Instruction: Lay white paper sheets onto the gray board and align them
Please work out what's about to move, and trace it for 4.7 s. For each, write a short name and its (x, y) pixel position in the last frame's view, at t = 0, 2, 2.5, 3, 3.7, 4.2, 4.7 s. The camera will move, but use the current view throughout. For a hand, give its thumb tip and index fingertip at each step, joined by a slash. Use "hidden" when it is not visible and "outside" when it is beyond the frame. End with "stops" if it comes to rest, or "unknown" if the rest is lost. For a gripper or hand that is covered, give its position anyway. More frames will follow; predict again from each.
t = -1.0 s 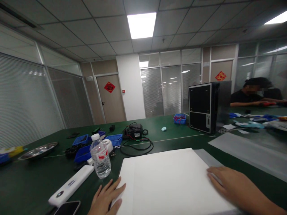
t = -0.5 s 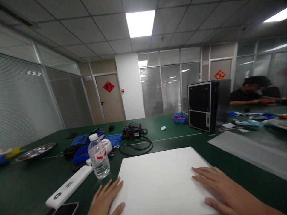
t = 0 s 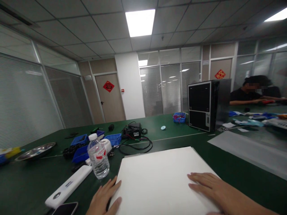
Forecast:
translucent white paper sheet: (252, 152) (231, 157) (187, 176) (172, 179) (167, 180) (167, 180) (165, 174)
stack of white paper sheets: (122, 182) (122, 182) (122, 182) (122, 182) (122, 182) (122, 182) (162, 177)
right hand: outside/(193, 187) (224, 161)/(219, 154) (207, 198)/(192, 180) (208, 179)/(203, 177) (211, 169)/(210, 162) (212, 167)/(204, 164) (214, 171)/(211, 164)

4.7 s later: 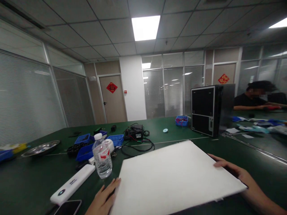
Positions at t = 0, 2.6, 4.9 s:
translucent white paper sheet: (168, 176) hidden (183, 181)
stack of white paper sheets: (168, 177) hidden (258, 161)
left hand: (113, 193)/(120, 180) (116, 190)/(120, 185) unknown

